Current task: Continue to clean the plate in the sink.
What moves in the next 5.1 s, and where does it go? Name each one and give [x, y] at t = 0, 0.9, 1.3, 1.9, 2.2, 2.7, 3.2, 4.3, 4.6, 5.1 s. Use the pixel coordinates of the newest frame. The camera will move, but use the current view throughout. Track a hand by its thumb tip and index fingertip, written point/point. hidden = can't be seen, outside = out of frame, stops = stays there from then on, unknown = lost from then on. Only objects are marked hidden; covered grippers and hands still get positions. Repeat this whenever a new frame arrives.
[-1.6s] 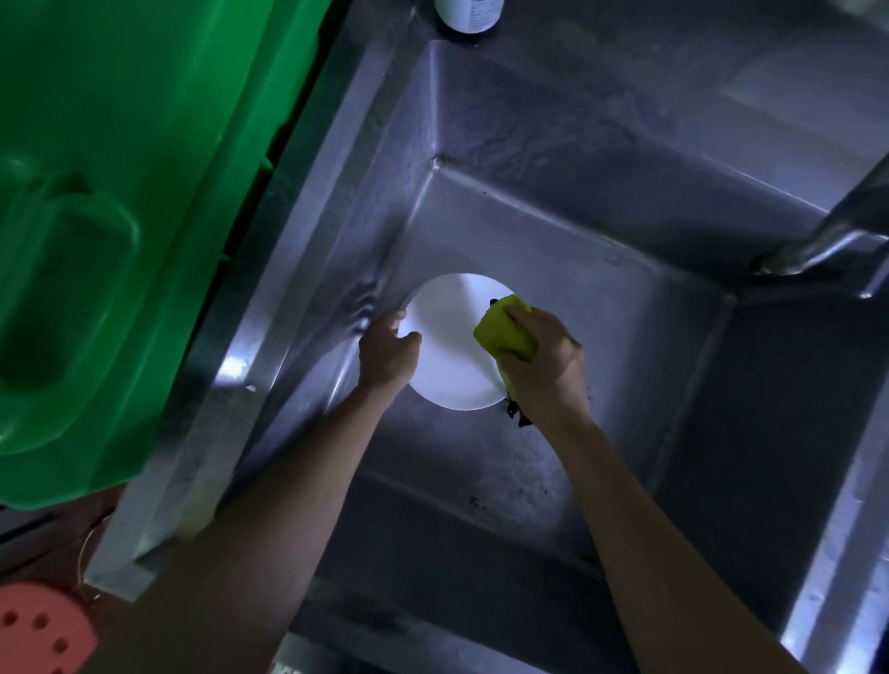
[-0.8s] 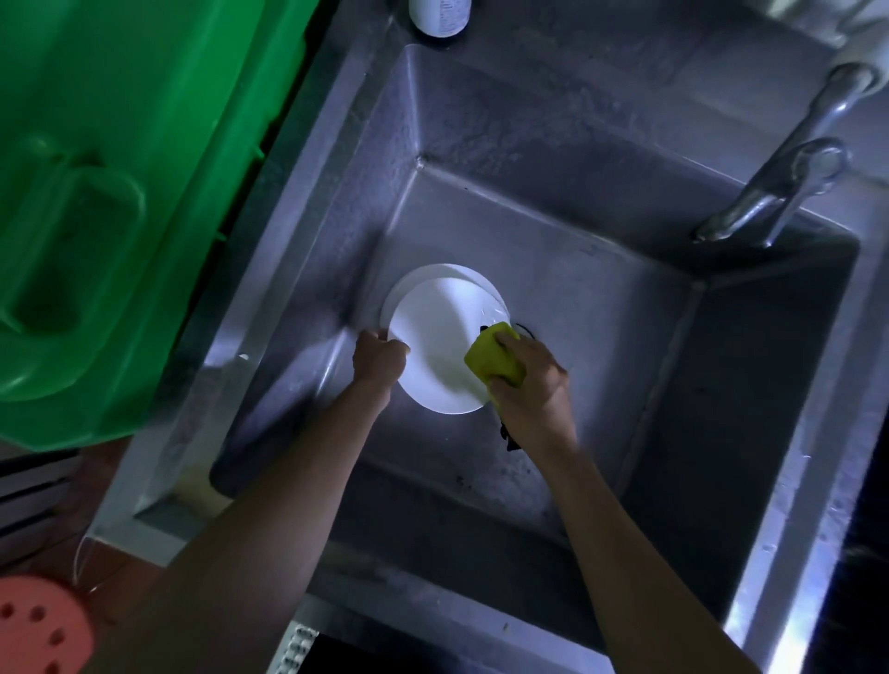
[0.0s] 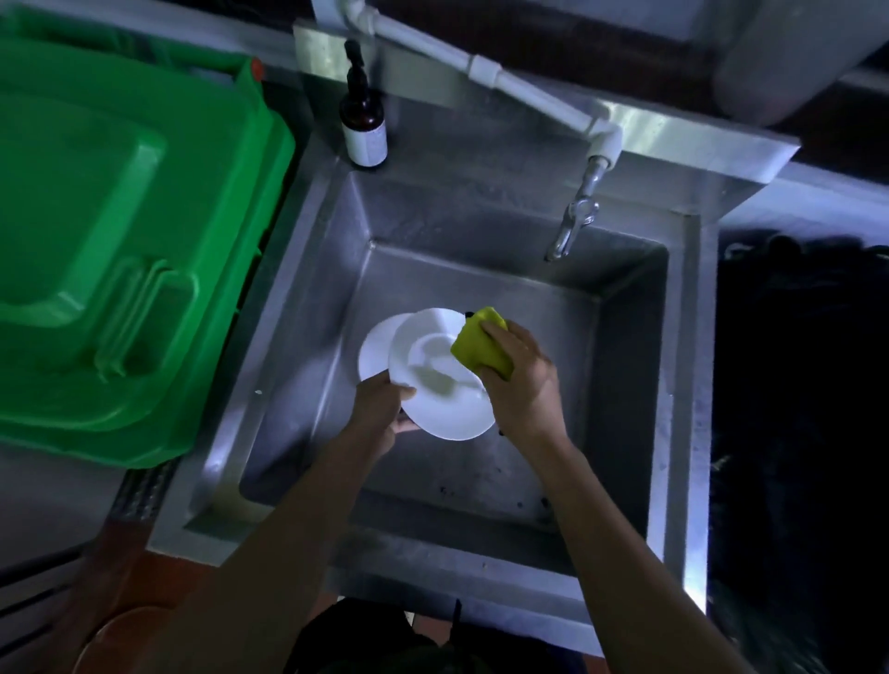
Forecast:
yellow and black cleaning cloth: [482, 343] [453, 345] [465, 298] [538, 315] [511, 354] [446, 349] [513, 316] [413, 345] [419, 354] [490, 277]
round white plate: [446, 374] [508, 377] [507, 398] [485, 365] [485, 351] [469, 327] [470, 345] [482, 365] [489, 373] [488, 388]
left hand: [412, 394]/[418, 369] [440, 402]/[463, 379] [441, 422]/[462, 380] [442, 402]/[450, 370] [443, 382]/[447, 353] [425, 366]/[434, 336] [430, 393]/[439, 349] [418, 404]/[432, 376] [420, 416]/[435, 391] [422, 422]/[444, 376]
right hand: [486, 374]/[485, 325] [459, 381]/[451, 334] [486, 337]/[476, 284] [551, 363]/[556, 312] [516, 395]/[524, 348] [448, 395]/[458, 337] [525, 356]/[533, 304] [422, 389]/[425, 336] [423, 397]/[425, 342] [505, 314]/[506, 263]

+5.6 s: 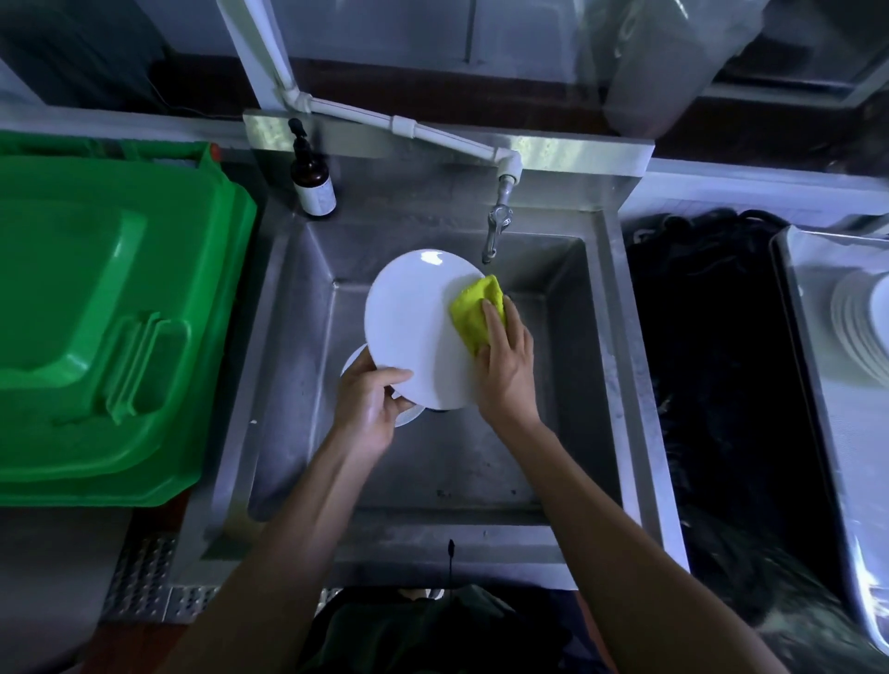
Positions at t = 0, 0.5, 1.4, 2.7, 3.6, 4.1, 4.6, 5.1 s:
yellow and black cleaning cloth: [476, 311] [420, 341] [478, 311] [464, 316] [471, 360] [459, 363] [442, 341] [458, 342]
round white plate: [432, 329] [425, 318] [414, 324] [422, 339] [434, 345] [414, 338] [420, 335] [422, 330]
left hand: [412, 379]/[411, 346] [403, 371]/[405, 333] [375, 373]/[384, 343] [377, 342]/[416, 316] [406, 339]/[413, 339] [404, 345]/[406, 336] stops
right hand: [490, 350]/[491, 308] [423, 377]/[431, 333] [469, 334]/[500, 287] [479, 327]/[475, 298] [485, 365]/[480, 328] [453, 386]/[471, 345] [450, 365]/[459, 321] [461, 364]/[469, 325]

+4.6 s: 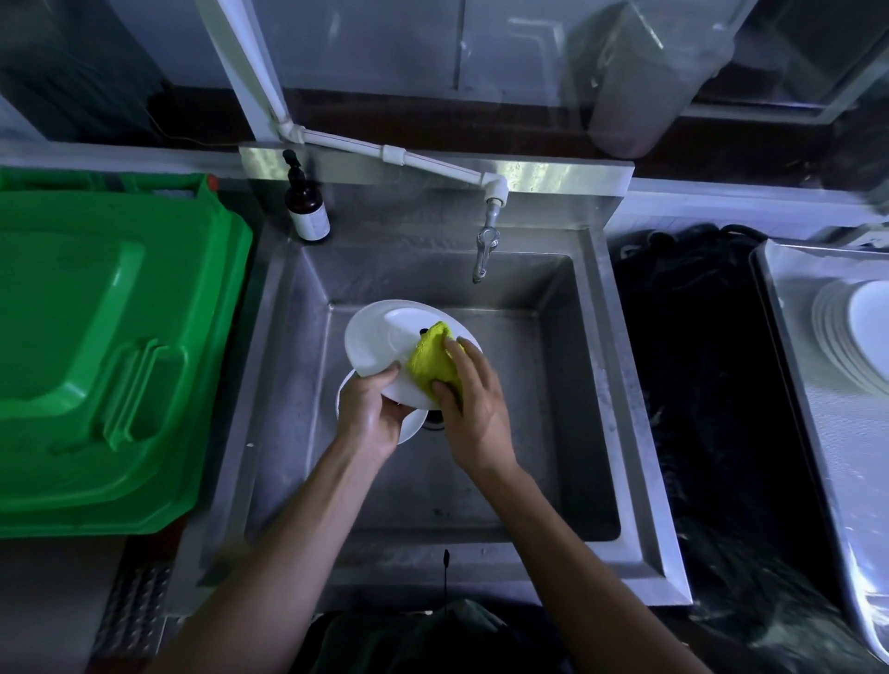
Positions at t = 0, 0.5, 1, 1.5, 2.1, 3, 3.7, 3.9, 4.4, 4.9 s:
yellow and black cleaning cloth: [433, 360] [449, 361] [483, 331] [449, 311] [384, 346] [426, 350] [403, 375] [428, 366] [471, 339] [447, 319]
round white plate: [413, 354] [414, 350] [429, 368] [436, 390] [427, 383] [413, 366] [402, 351] [399, 348] [418, 368] [430, 389]
left hand: [397, 370]/[403, 357] [398, 371]/[405, 356] [404, 397]/[412, 371] [413, 416]/[422, 394] [409, 399]/[414, 382] [397, 381]/[403, 365] [378, 353]/[404, 350] [375, 357]/[395, 354] [388, 385]/[397, 368] [403, 405]/[414, 389]
right hand: [442, 383]/[450, 340] [453, 383]/[460, 344] [488, 344]/[497, 312] [460, 329]/[458, 291] [403, 367]/[387, 325] [437, 371]/[433, 328] [410, 403]/[414, 361] [434, 393]/[436, 351] [478, 357]/[485, 322] [457, 341]/[455, 298]

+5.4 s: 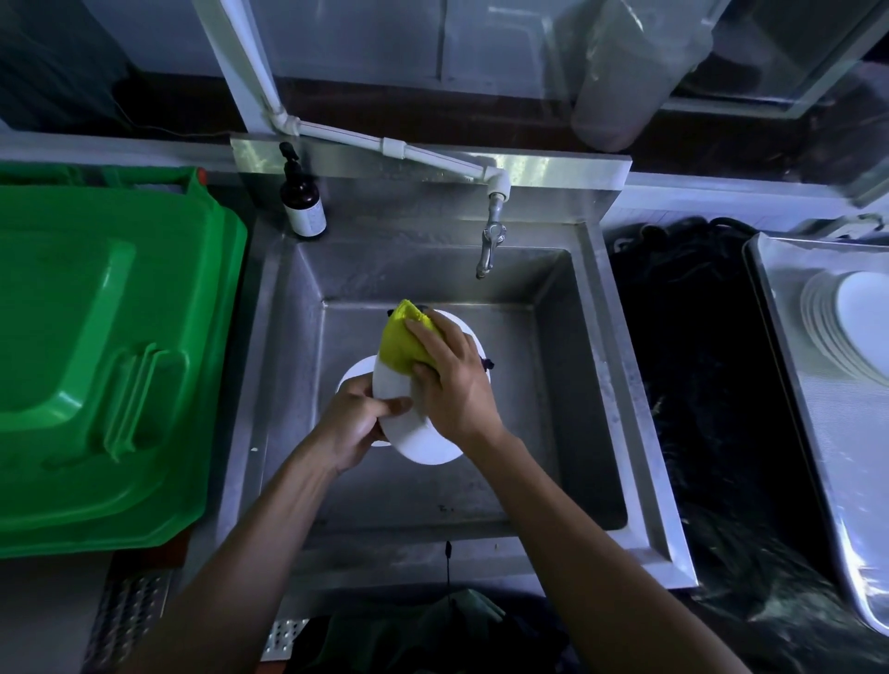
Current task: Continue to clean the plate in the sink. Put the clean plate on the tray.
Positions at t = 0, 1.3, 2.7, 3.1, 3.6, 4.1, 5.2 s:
yellow and black cleaning cloth: [407, 338] [732, 346] outside outside outside [823, 371] [407, 364]
round white plate: [431, 386] [654, 303] [870, 323] [862, 322] stops
left hand: [411, 403]/[415, 384] [647, 327]/[645, 331] [883, 358]/outside [856, 371]/outside [871, 378]/outside [695, 385]/[701, 368] [352, 414]/[347, 399]
right hand: [427, 367]/[415, 324] [743, 380]/[746, 331] outside outside outside [829, 405]/[835, 358] [426, 378]/[406, 351]

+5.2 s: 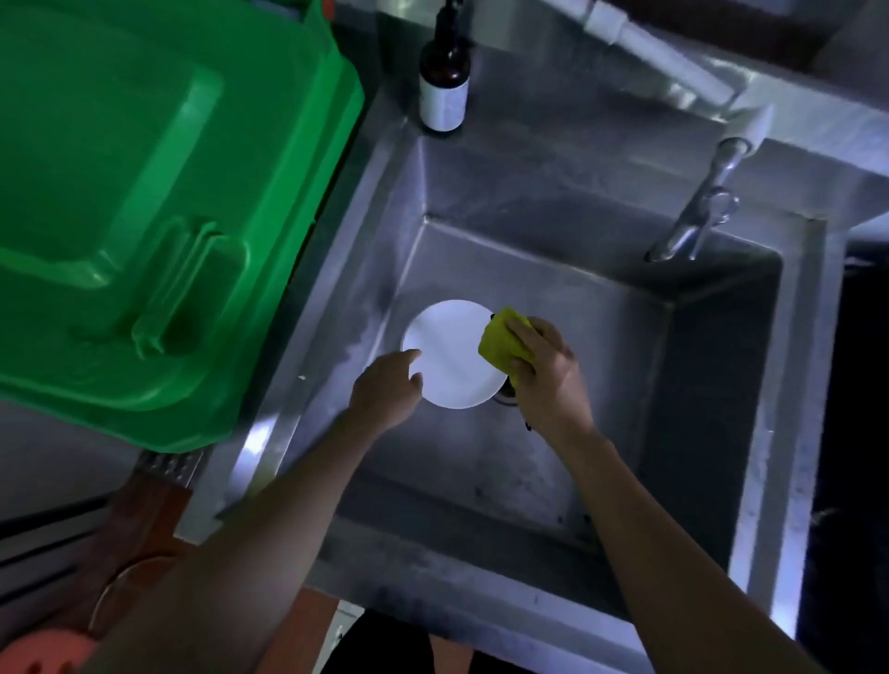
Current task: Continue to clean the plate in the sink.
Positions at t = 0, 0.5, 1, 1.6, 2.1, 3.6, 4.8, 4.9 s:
yellow and black cleaning cloth: [506, 342] [472, 331] [480, 335] [492, 363] [537, 378] [635, 282] [569, 372] [563, 373]
round white plate: [456, 353] [456, 353] [455, 353] [459, 364] [479, 374] [632, 412] [591, 333] [588, 332]
left hand: [420, 371]/[418, 349] [408, 359]/[408, 357] [415, 349]/[403, 337] [422, 370]/[420, 361] [450, 390]/[456, 366] [554, 441]/[579, 397] [534, 412]/[552, 356] [529, 415]/[547, 359]
right hand: [523, 368]/[510, 325] [488, 350]/[475, 317] [496, 352]/[484, 320] [509, 381]/[496, 346] [550, 403]/[544, 363] [647, 324]/[658, 266] [574, 430]/[592, 360] [567, 432]/[586, 360]

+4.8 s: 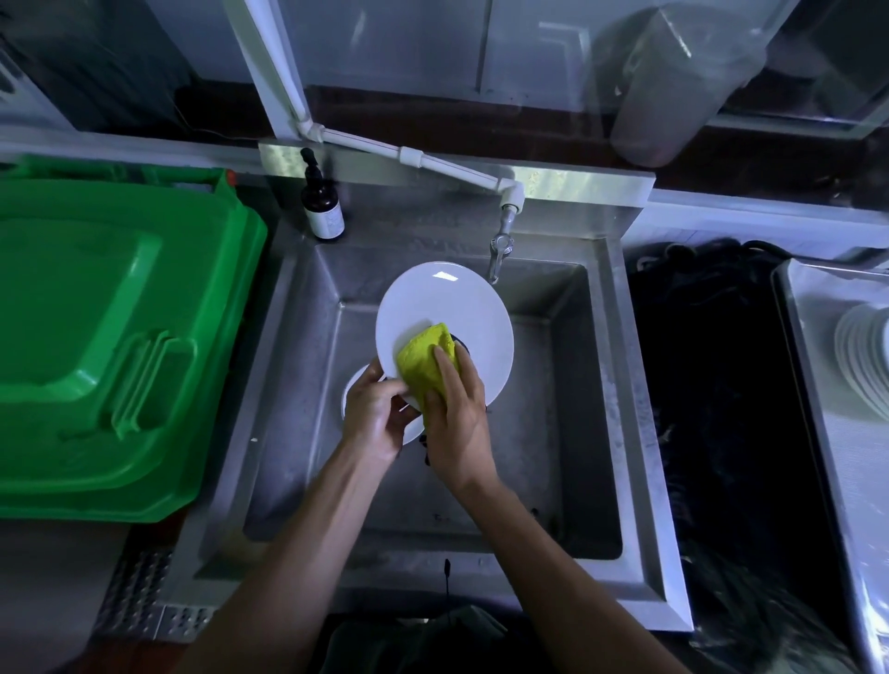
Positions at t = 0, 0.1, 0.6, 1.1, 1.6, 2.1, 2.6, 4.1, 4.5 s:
yellow and black cleaning cloth: [425, 360] [420, 361] [456, 349] [445, 306] [388, 342] [390, 338] [447, 297] [484, 353] [481, 341]
round white plate: [444, 338] [441, 337] [427, 342] [436, 361] [441, 356] [449, 368] [433, 361] [422, 345] [423, 377]
left hand: [414, 394]/[418, 356] [410, 397]/[414, 358] [388, 398]/[391, 370] [396, 412]/[407, 379] [394, 402]/[406, 375] [396, 407]/[409, 380] [390, 406]/[400, 373] [383, 399]/[387, 374] [364, 406]/[381, 382]
right hand: [439, 396]/[438, 349] [434, 398]/[433, 350] [471, 378]/[469, 340] [466, 336]/[455, 293] [388, 381]/[389, 336] [391, 374]/[388, 325] [462, 324]/[458, 289] [473, 366]/[510, 324] [474, 358]/[495, 301]

